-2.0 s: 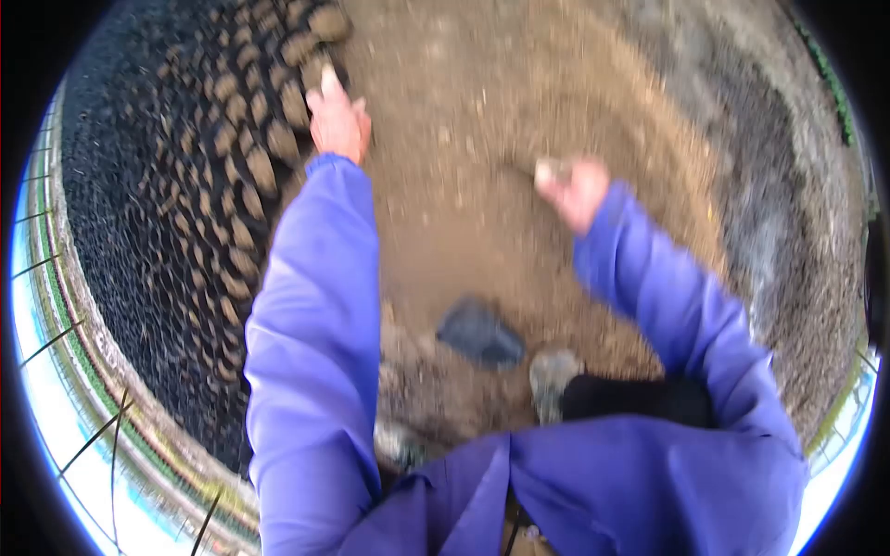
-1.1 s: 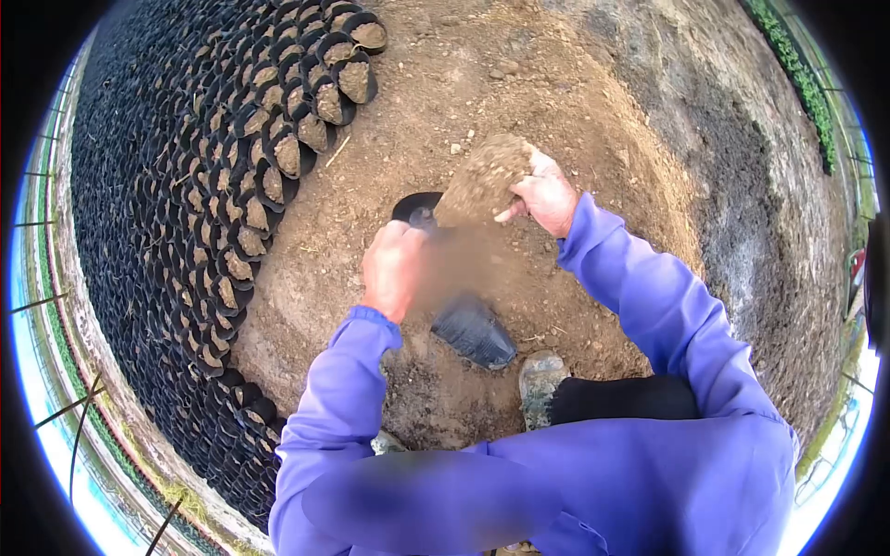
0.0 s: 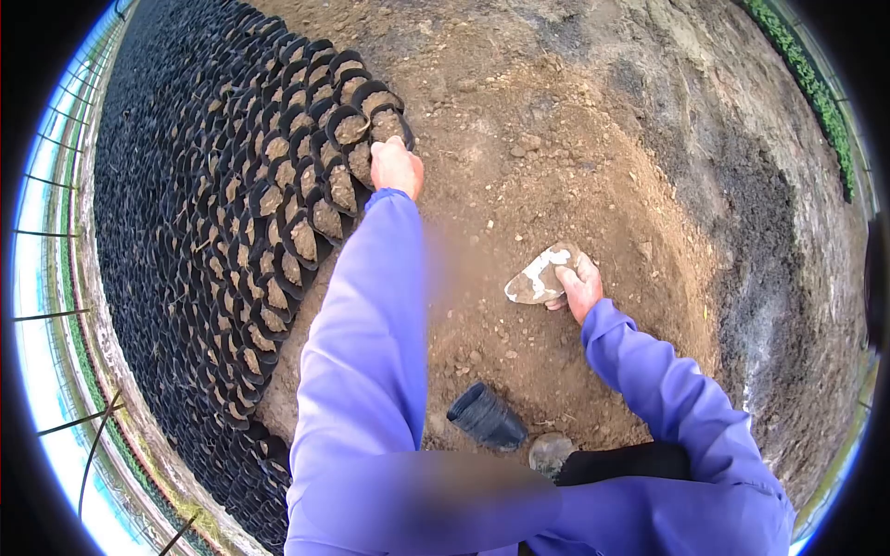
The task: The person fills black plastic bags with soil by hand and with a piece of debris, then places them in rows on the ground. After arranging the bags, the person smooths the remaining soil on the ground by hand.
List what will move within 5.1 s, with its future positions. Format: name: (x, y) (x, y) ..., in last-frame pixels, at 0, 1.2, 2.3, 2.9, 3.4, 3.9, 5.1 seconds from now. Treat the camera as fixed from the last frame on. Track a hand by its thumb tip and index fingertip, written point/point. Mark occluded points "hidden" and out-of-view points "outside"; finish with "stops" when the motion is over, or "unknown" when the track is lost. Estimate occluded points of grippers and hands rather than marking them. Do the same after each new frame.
white soil-stained scoop shard: (542, 275) (660, 385) (519, 377) (579, 384) (619, 331) (532, 361) (608, 315)
black plastic nursery bag: hidden (445, 415) (395, 390) (260, 431) (254, 447) (254, 447) hidden
black plastic nursery bag: hidden hidden hidden hidden hidden (403, 394) (258, 403)
left hand: (406, 159)/(397, 143) (439, 410)/(438, 410) (412, 396)/(408, 397) (281, 424)/(271, 426) (336, 422)/(323, 415) (422, 409)/(423, 404) (272, 409)/(261, 411)
right hand: (561, 268)/(554, 252) (642, 386)/(648, 366) (537, 373)/(530, 356) (598, 386)/(588, 377) (632, 334)/(630, 330) (553, 364)/(542, 336) (616, 328)/(619, 322)

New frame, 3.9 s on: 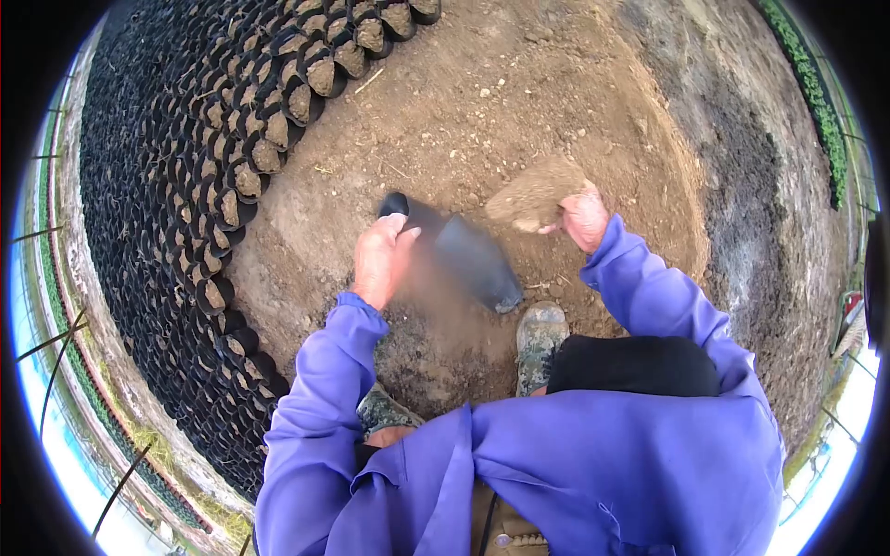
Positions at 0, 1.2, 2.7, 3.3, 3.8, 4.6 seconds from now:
white soil-stained scoop shard: (537, 195) (603, 191) (387, 180) (575, 222) (592, 175) (421, 175)
black plastic nursery bag: (399, 213) (223, 269) (224, 260) stops
black plastic nursery bag: hidden hidden (366, 198) (236, 251) (227, 205) (227, 205)
black plastic nursery bag: hidden hidden hidden (452, 214) (449, 212) (393, 195)
left hand: (417, 232)/(419, 228) (239, 275)/(227, 276) (383, 233)/(377, 229) (264, 258)/(251, 258) (421, 220)/(411, 220) (400, 224)/(397, 219)
right hand: (559, 197)/(548, 170) (611, 202)/(613, 201) (404, 173)/(389, 153) (591, 218)/(581, 210) (613, 171)/(605, 162) (438, 175)/(421, 149)

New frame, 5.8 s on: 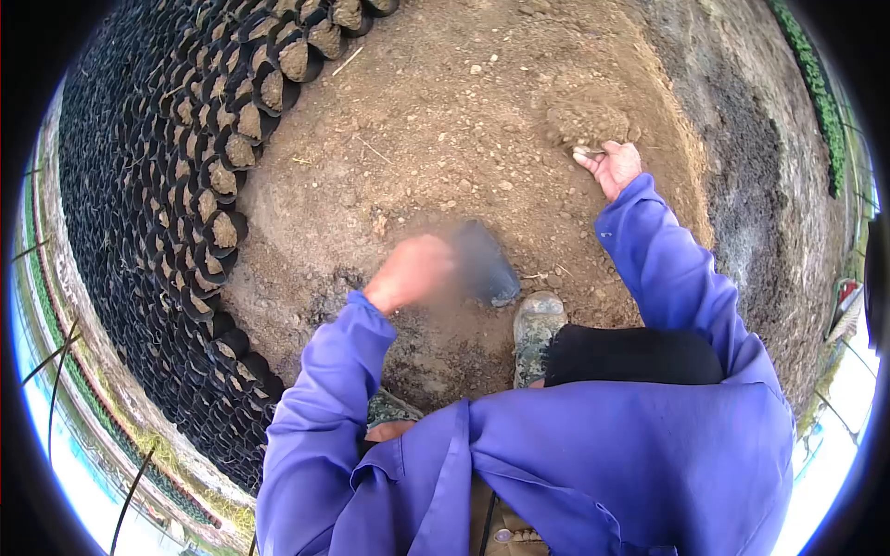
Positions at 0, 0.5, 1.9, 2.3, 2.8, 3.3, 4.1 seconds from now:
white soil-stained scoop shard: (587, 145) (505, 146) (555, 106) (532, 128) (395, 152) (550, 144) (540, 107)
black plastic nursery bag: (453, 247) (375, 172) (236, 203) stops
black plastic nursery bag: hidden hidden (439, 210) (391, 206) (376, 181) (282, 174) (254, 173)
left hand: (440, 256)/(437, 253) (392, 211)/(385, 202) (352, 219)/(342, 214) (393, 205)/(396, 204) (385, 210)/(378, 207) (303, 191)/(294, 190) (406, 219)/(402, 219)
right hand: (600, 139)/(593, 132) (524, 142)/(512, 111) (580, 100)/(569, 97) (553, 131)/(539, 105) (418, 146)/(404, 117) (567, 140)/(555, 133) (559, 104)/(545, 90)

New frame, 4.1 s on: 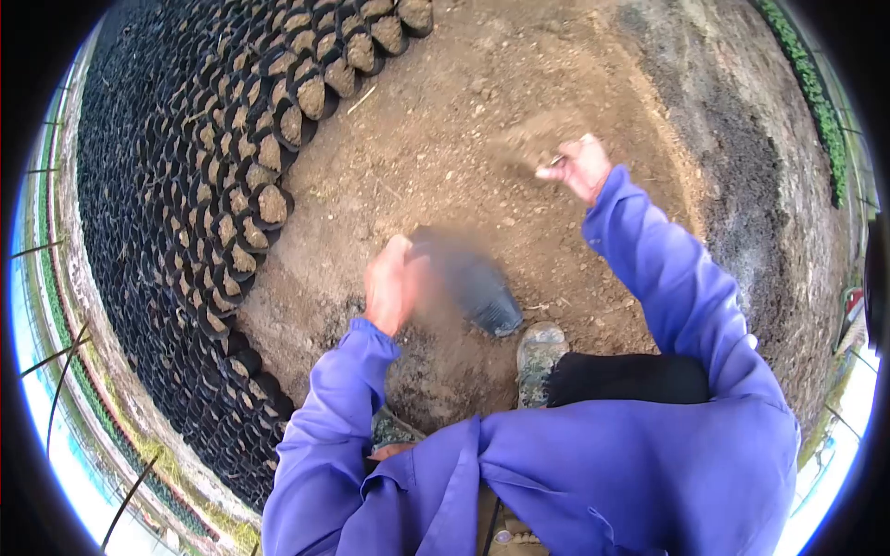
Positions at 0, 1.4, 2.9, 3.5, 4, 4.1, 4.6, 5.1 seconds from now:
white soil-stained scoop shard: (540, 146) (562, 107) (520, 122) (571, 124) (474, 164) (451, 179) (569, 208) (583, 143)
black plastic nursery bag: (428, 250) (286, 179) stops
black plastic nursery bag: hidden hidden hidden (459, 276) (422, 190) (421, 201) (382, 144) (328, 122)
left hand: (415, 254)/(412, 253) (390, 244)/(379, 222) (315, 159)/(318, 162) (446, 288)/(447, 282) (425, 227)/(423, 223) (431, 230)/(423, 227) (395, 172)/(384, 164) (409, 225)/(413, 213)
right hand: (556, 143)/(544, 129) (581, 106)/(575, 101) (541, 125)/(531, 121) (582, 115)/(576, 116) (498, 172)/(476, 138) (477, 178)/(460, 152) (587, 213)/(580, 202) (601, 140)/(599, 138)

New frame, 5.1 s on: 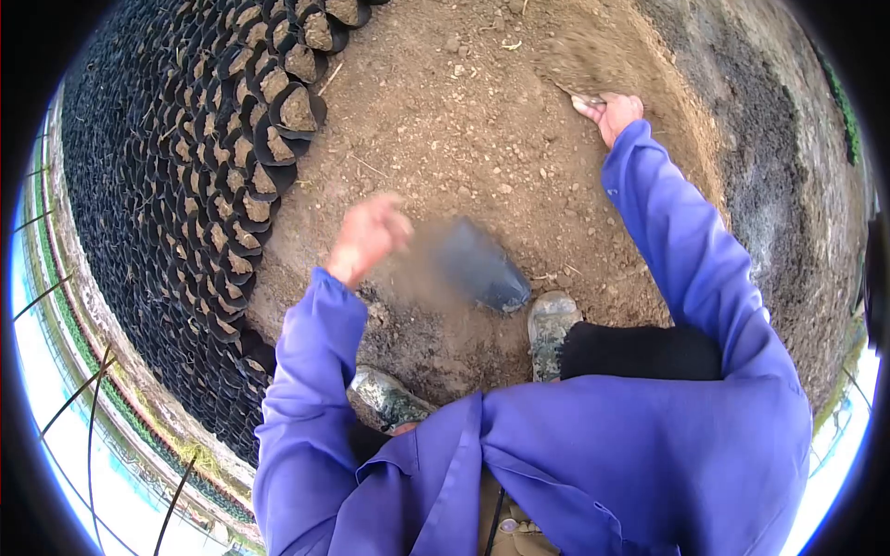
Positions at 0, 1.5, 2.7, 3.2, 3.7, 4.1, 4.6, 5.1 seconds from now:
white soil-stained scoop shard: (581, 95) (557, 113) (448, 136) (526, 131) (566, 57) (561, 67) (462, 119) (552, 145)
black plastic nursery bag: hidden hidden (409, 163) (422, 135) (339, 56) stops
black plastic nursery bag: hidden hidden hidden hidden hidden (461, 251) (414, 147) (434, 112)
left hand: (394, 208)/(398, 194) (359, 107)/(350, 98) (428, 198)/(420, 196) (430, 175)/(427, 176) (391, 94)/(365, 62) (443, 268)/(447, 252) (428, 190)/(426, 180) (440, 145)/(434, 134)
right hand: (600, 90)/(598, 88) (575, 109)/(564, 105) (477, 135)/(449, 108) (549, 127)/(542, 108) (563, 59)/(585, 63) (580, 62)/(571, 60) (481, 125)/(460, 95) (574, 143)/(567, 131)

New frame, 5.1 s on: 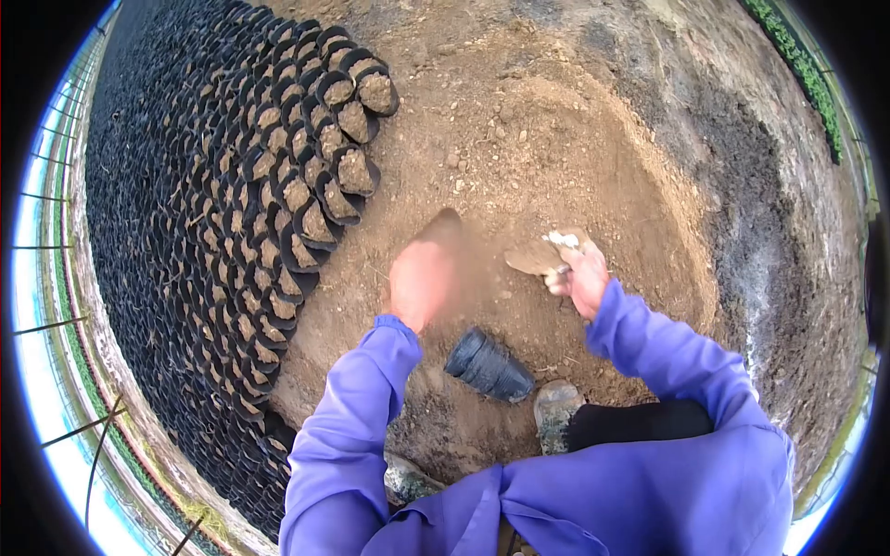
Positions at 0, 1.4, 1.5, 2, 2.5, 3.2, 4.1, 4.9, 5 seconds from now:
white soil-stained scoop shard: (544, 253) (476, 221) (455, 233) (543, 228) (545, 230) (544, 76) hidden (617, 254) (657, 249)
black plastic nursery bag: (439, 232) (375, 140) (375, 140) (375, 140) (375, 140) (375, 140) (375, 140) hidden hidden
black plastic nursery bag: hidden (420, 255) (422, 251) (437, 216) (399, 114) stops
left hand: (446, 262)/(441, 251) (430, 292)/(431, 289) (432, 287)/(431, 284) (441, 249)/(438, 249) (431, 158)/(413, 126) (423, 300)/(373, 254) (414, 301)/(377, 253) (403, 294)/(372, 247) (394, 290)/(366, 242)
right hand: (563, 249)/(556, 237) (496, 229)/(474, 201) (483, 234)/(459, 210) (561, 229)/(553, 210) (563, 227)/(555, 211) (551, 84)/(554, 84) (550, 239)/(552, 236) (623, 255)/(624, 252) (660, 267)/(663, 259)

